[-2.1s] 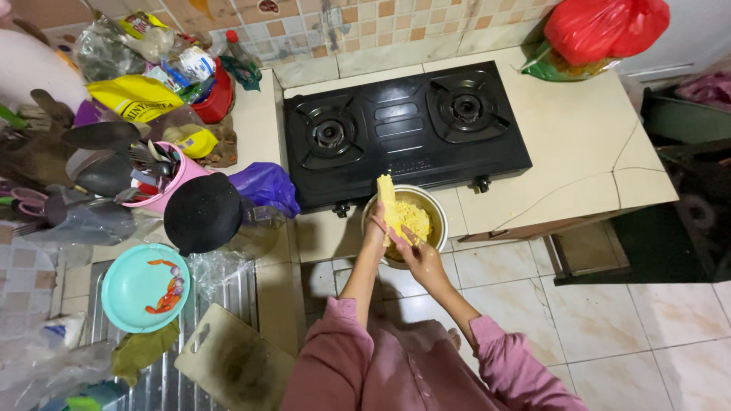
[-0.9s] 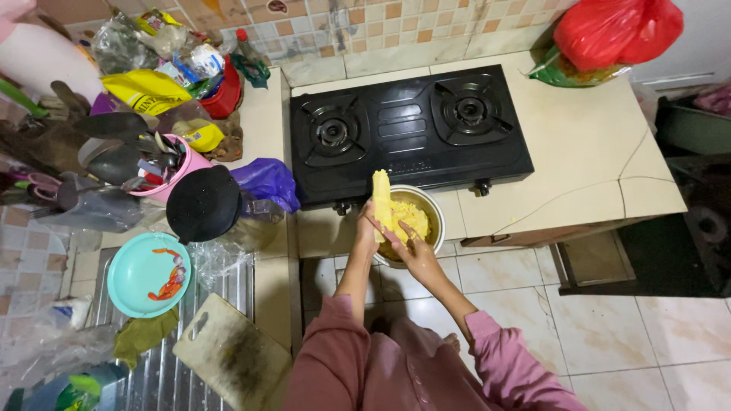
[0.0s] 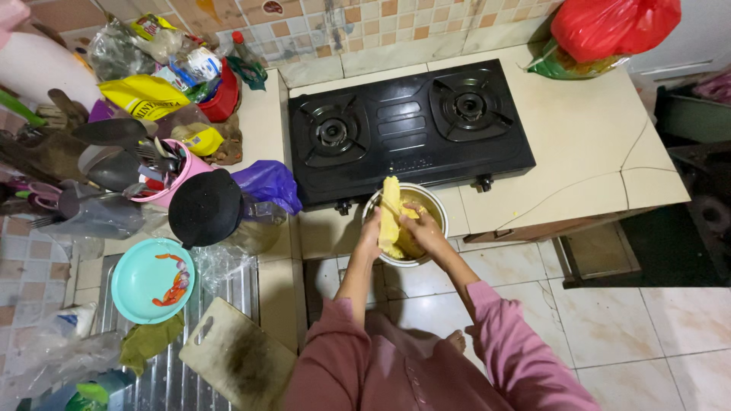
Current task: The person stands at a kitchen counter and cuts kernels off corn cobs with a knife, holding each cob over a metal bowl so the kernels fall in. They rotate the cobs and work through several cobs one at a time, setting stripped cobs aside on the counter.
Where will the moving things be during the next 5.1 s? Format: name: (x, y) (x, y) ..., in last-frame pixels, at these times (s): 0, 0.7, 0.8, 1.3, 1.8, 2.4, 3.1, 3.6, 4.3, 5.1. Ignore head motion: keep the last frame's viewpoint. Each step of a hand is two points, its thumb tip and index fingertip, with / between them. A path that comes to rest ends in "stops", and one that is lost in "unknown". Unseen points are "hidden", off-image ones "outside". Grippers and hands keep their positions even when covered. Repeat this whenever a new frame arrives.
long yellow corn cob: (389, 213) (386, 207) (389, 208) (396, 217) (393, 219) (380, 198) (388, 204) (398, 219) (386, 209) (387, 207)
pink kitchen knife: (411, 231) (391, 233) (394, 231) (390, 223) (413, 238) (390, 238) (390, 216) (398, 209) (391, 235) (389, 222)
left hand: (377, 208)/(393, 209) (373, 205)/(386, 210) (379, 207)/(384, 213) (387, 212)/(393, 212) (378, 208)/(402, 219) (367, 197)/(383, 194) (381, 204)/(383, 197) (390, 212)/(400, 210) (371, 207)/(389, 204) (372, 198)/(386, 194)
right hand: (403, 218)/(405, 210) (392, 231)/(397, 214) (392, 229)/(397, 214) (390, 222)/(397, 213) (405, 219)/(403, 219) (392, 240)/(397, 222) (391, 218)/(402, 212) (399, 206)/(412, 203) (392, 235)/(399, 218) (391, 223)/(400, 214)

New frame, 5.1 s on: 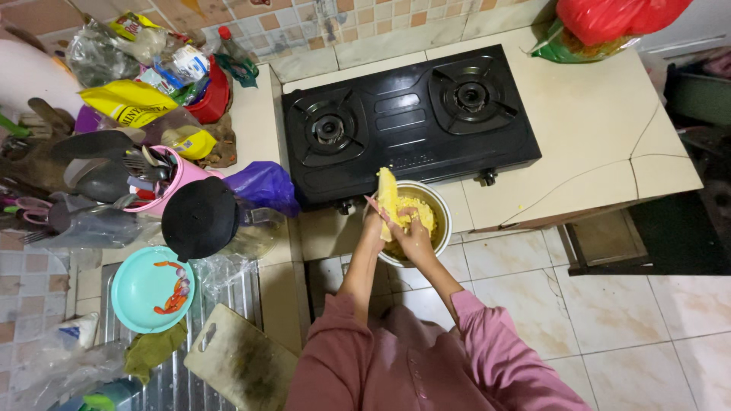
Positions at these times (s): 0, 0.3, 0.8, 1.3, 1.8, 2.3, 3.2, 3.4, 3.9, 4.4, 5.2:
long yellow corn cob: (387, 203) (391, 204) (385, 198) (372, 198) (372, 198) (371, 195) (376, 196) (379, 196) (384, 200) (387, 196) (403, 213)
pink kitchen knife: (389, 221) (391, 213) (419, 239) (407, 210) (406, 207) (388, 235) (393, 222) (396, 218) (409, 225) (400, 235) (408, 215)
left hand: (371, 195)/(386, 190) (379, 199)/(385, 193) (374, 195)/(387, 193) (356, 199)/(377, 200) (370, 200)/(377, 198) (364, 191)/(377, 192) (372, 198)/(384, 206) (373, 199)/(386, 199) (374, 200)/(384, 196) (378, 195)/(391, 192) (394, 209)/(403, 206)
right hand: (392, 222)/(401, 213) (391, 211)/(403, 206) (412, 212)/(408, 208) (406, 211)/(412, 220) (405, 208)/(414, 220) (390, 242)/(394, 215) (394, 225)/(400, 219) (396, 222)/(404, 224) (411, 223)/(413, 210) (400, 238)/(406, 218) (402, 212)/(414, 213)

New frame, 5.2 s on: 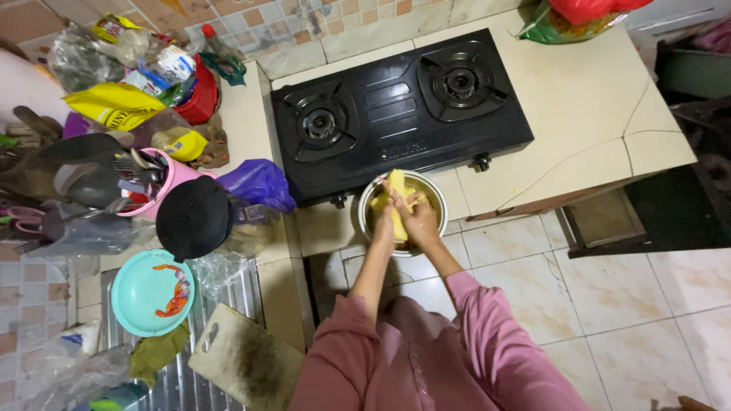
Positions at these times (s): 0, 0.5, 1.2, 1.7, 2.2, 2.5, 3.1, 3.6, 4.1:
long yellow corn cob: (397, 205) (379, 194) (377, 198) (380, 196) (385, 197) (385, 200) (388, 209) (380, 210) (376, 205)
pink kitchen knife: (402, 207) (389, 233) (389, 225) (392, 219) (393, 229) (389, 227) (392, 211) (415, 229) (409, 202)
left hand: (388, 201)/(397, 198) (373, 192)/(383, 187) (368, 194)/(378, 191) (367, 193)/(378, 189) (372, 196)/(384, 197) (374, 197)/(385, 201) (378, 203)/(386, 199) (364, 204)/(380, 201) (364, 199)/(379, 196)
right hand: (395, 204)/(408, 205) (392, 235)/(399, 217) (387, 222)/(395, 215) (398, 227)/(405, 208) (392, 230)/(397, 212) (391, 229)/(396, 212) (391, 212)/(400, 200) (405, 206)/(401, 209) (408, 201)/(417, 217)

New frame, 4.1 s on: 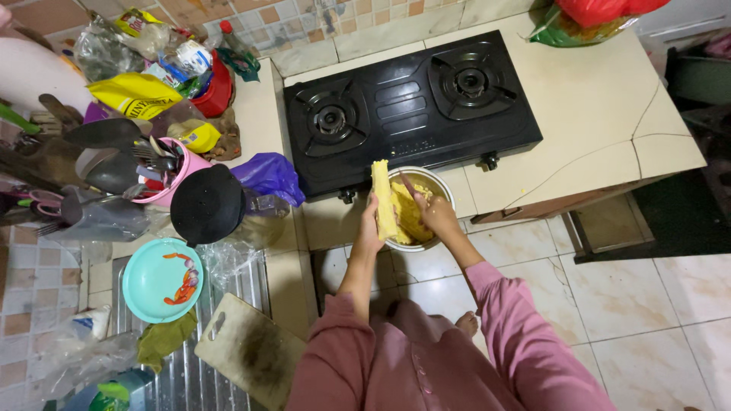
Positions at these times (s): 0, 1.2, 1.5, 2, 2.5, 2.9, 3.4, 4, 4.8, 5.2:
long yellow corn cob: (384, 200) (394, 199) (394, 206) (393, 212) (394, 217) (380, 216) (380, 215) (375, 210) (351, 245) (287, 330)
pink kitchen knife: (417, 198) (397, 211) (409, 205) (408, 205) (431, 225) (435, 236) (398, 225) (422, 213) (422, 219) (426, 233)
left hand: (372, 193)/(387, 190) (383, 198)/(387, 192) (404, 217)/(391, 194) (403, 226)/(393, 200) (405, 229)/(394, 210) (382, 211)/(399, 223) (380, 206)/(394, 217) (373, 203)/(391, 210) (376, 216)/(391, 217) (378, 252)/(363, 225)
right hand: (416, 196)/(424, 212) (401, 218)/(404, 204) (413, 211)/(424, 190) (410, 205)/(419, 199) (423, 195)/(421, 200) (418, 206)/(423, 194) (395, 227)/(404, 205) (420, 218)/(425, 223) (424, 223)/(430, 221) (419, 226)/(411, 224)

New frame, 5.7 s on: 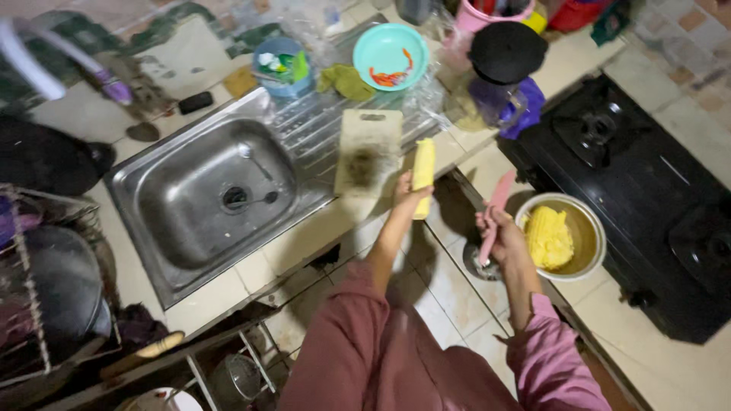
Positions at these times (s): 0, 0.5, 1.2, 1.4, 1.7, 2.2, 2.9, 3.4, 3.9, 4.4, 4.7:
long yellow corn cob: (423, 177) (357, 193) (344, 186) stops
pink kitchen knife: (496, 216) (412, 226) (399, 209) (407, 200) (467, 186) (545, 194) (564, 197) (563, 196) (546, 200) (542, 218) (537, 218)
thick yellow corn cob: (540, 236) (540, 236) (540, 236) (540, 236) (540, 236) (504, 167) (535, 164) (562, 148) (551, 154) (549, 157) (534, 181)
left hand: (433, 189)/(424, 173) (374, 201)/(356, 186) (358, 193)/(340, 178) (376, 178)/(360, 163) (441, 172)/(438, 162) (494, 165)/(484, 153) (539, 168)/(528, 142) (553, 166)/(562, 135) (543, 167)/(549, 140) (541, 170)/(531, 144) (531, 171)/(524, 165)
right hand: (496, 208)/(487, 204) (410, 223)/(402, 221) (397, 205)/(389, 204) (405, 195)/(396, 194) (466, 182)/(455, 180) (546, 192)/(536, 190) (564, 193)/(554, 191) (556, 193)/(549, 193) (542, 206)/(545, 203) (553, 184)/(534, 197) (551, 183)/(534, 191)

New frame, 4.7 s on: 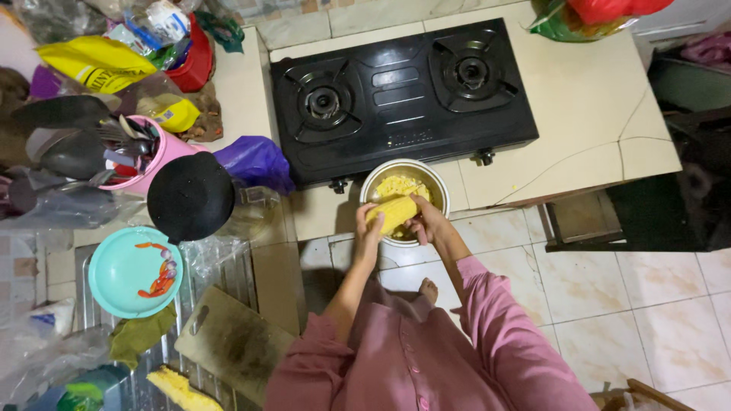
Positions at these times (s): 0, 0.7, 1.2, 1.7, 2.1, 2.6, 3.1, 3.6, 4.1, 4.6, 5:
pink kitchen knife: (420, 232) (424, 210) (405, 206) (404, 199) (400, 220) (409, 204) (399, 207) (392, 203) (400, 209) (396, 213) (392, 199)
thick yellow corn cob: (392, 213) (388, 205) (389, 211) (393, 218) (391, 211) (402, 220) (401, 224) (401, 233) (401, 228) (408, 226) (406, 225)
left hand: (380, 215)/(374, 206) (385, 204)/(397, 209) (390, 210)/(389, 205) (389, 215)/(398, 221) (377, 210)/(391, 218) (387, 215)/(402, 224) (385, 211)/(398, 222) (383, 218)/(397, 230) (375, 211)/(391, 214) (385, 210)/(387, 202) (387, 210)/(393, 208)
right hand: (413, 193)/(404, 208) (420, 211)/(419, 202) (407, 214)/(410, 202) (403, 197)/(404, 195) (404, 223)/(409, 218) (407, 201)/(412, 203) (400, 209)/(409, 217) (398, 202)/(406, 206) (403, 208)/(414, 213) (401, 215)/(410, 224) (395, 201)/(406, 209)

